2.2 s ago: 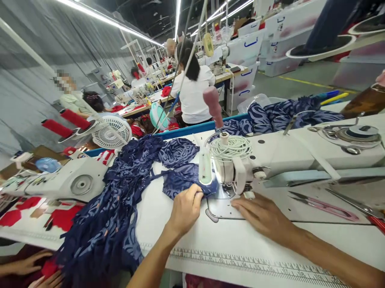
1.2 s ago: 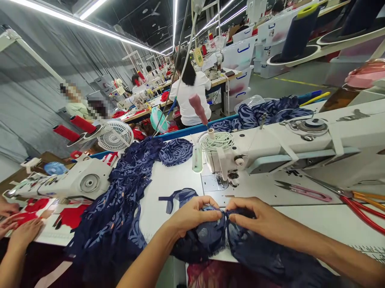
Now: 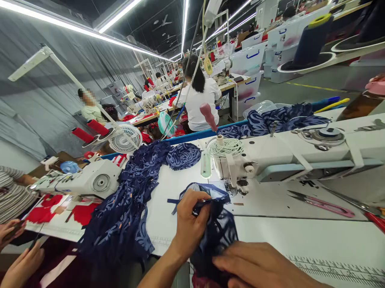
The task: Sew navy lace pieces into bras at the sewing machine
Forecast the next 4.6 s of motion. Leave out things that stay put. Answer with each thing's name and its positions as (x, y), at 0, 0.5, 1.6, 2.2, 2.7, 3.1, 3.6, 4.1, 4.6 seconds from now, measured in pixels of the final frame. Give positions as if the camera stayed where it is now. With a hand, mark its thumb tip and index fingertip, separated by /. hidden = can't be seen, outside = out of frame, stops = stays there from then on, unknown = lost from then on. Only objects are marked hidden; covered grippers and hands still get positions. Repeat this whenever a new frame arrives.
navy lace bra: (214, 228) (212, 242) (227, 245) (225, 248) (216, 237) (208, 240) (203, 241) (204, 241) (199, 246)
pink thread snips: (322, 205) (322, 205) (277, 230) (267, 234) (288, 216) (303, 203) stops
left hand: (205, 203)/(209, 202) (213, 229)/(211, 208) (246, 226)/(242, 226) (250, 234)/(244, 233) (213, 212)/(212, 213) (201, 213)/(201, 216) (194, 210)/(194, 213) (194, 211)/(195, 212) (178, 218)/(178, 222)
right hand: (235, 275)/(219, 260) (215, 215)/(218, 222) (264, 225)/(272, 236) (249, 228)/(270, 246) unknown

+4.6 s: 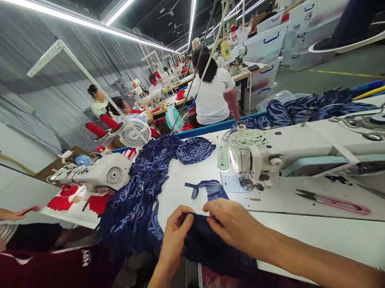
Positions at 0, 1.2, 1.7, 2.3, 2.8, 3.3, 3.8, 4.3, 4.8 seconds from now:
navy lace bra: (215, 240) (214, 218) (212, 215) (215, 214) (219, 207) (219, 206) (224, 201) (230, 197) (230, 195)
left hand: (192, 211)/(192, 215) (246, 218)/(244, 197) (240, 216)/(242, 200) (241, 207)/(245, 196) (243, 202)/(246, 193) (243, 200)/(246, 190) (248, 216)/(248, 204) (238, 194)/(245, 194) (236, 197)/(247, 192)
right hand: (209, 216)/(208, 220) (252, 192)/(242, 194) (264, 194)/(246, 190) (269, 196)/(247, 192) (266, 195)/(262, 203) (268, 197)/(267, 207) (259, 198)/(253, 197) (260, 206)/(255, 209) (261, 206)/(254, 207)

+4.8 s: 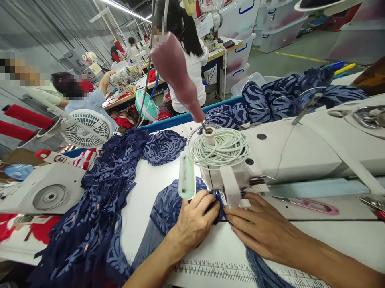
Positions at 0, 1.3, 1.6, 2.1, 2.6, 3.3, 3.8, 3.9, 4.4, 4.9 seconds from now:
navy lace bra: (202, 208) (203, 206) (206, 207) (206, 204) (206, 201) (203, 202) (206, 204) (205, 203) (199, 200) (195, 197)
left hand: (208, 209)/(220, 202) (210, 206)/(218, 200) (209, 204)/(216, 196) (214, 213)/(219, 210) (214, 216)/(224, 208) (210, 208)/(220, 197) unknown
right hand: (235, 222)/(228, 222) (236, 223)/(221, 214) (233, 224)/(220, 213) (232, 233)/(222, 223) (234, 233)/(223, 226) (233, 230)/(219, 216) (243, 220)/(219, 214) (246, 222)/(221, 218) (248, 223)/(218, 211) (249, 226)/(220, 215)

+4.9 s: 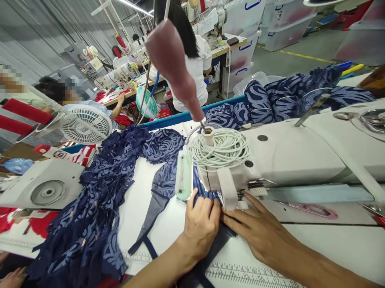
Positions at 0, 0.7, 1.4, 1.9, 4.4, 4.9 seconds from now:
navy lace bra: (192, 196) (178, 195) (173, 192) (172, 193) (163, 193) (163, 193)
left hand: (214, 206)/(220, 199) (210, 209)/(217, 208) (209, 200)/(216, 196) (207, 206)/(218, 202) unknown

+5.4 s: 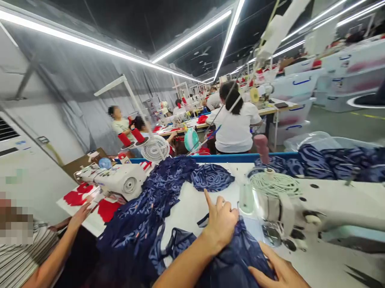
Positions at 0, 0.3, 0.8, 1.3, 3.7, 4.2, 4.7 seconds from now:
navy lace bra: (226, 256) (235, 281) (233, 275) (229, 268) hidden (223, 235) (218, 231)
left hand: (232, 211)/(233, 213) (238, 222)/(244, 218) (272, 253)/(263, 229) (266, 250)/(269, 237) unknown
right hand: (251, 264)/(248, 244) (275, 267)/(288, 280) (288, 278)/outside (287, 270)/(279, 271) unknown

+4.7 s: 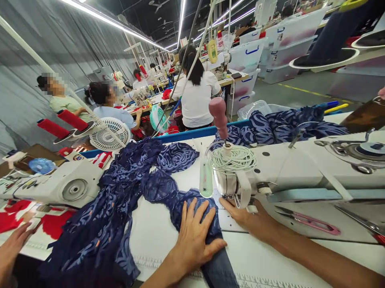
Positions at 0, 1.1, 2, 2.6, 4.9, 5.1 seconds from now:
navy lace bra: (188, 206) (197, 194) (198, 193) (196, 193) hidden hidden
left hand: (224, 243)/(215, 209) (223, 221)/(226, 212) (221, 214)/(225, 204) (216, 217)/(220, 206) unknown

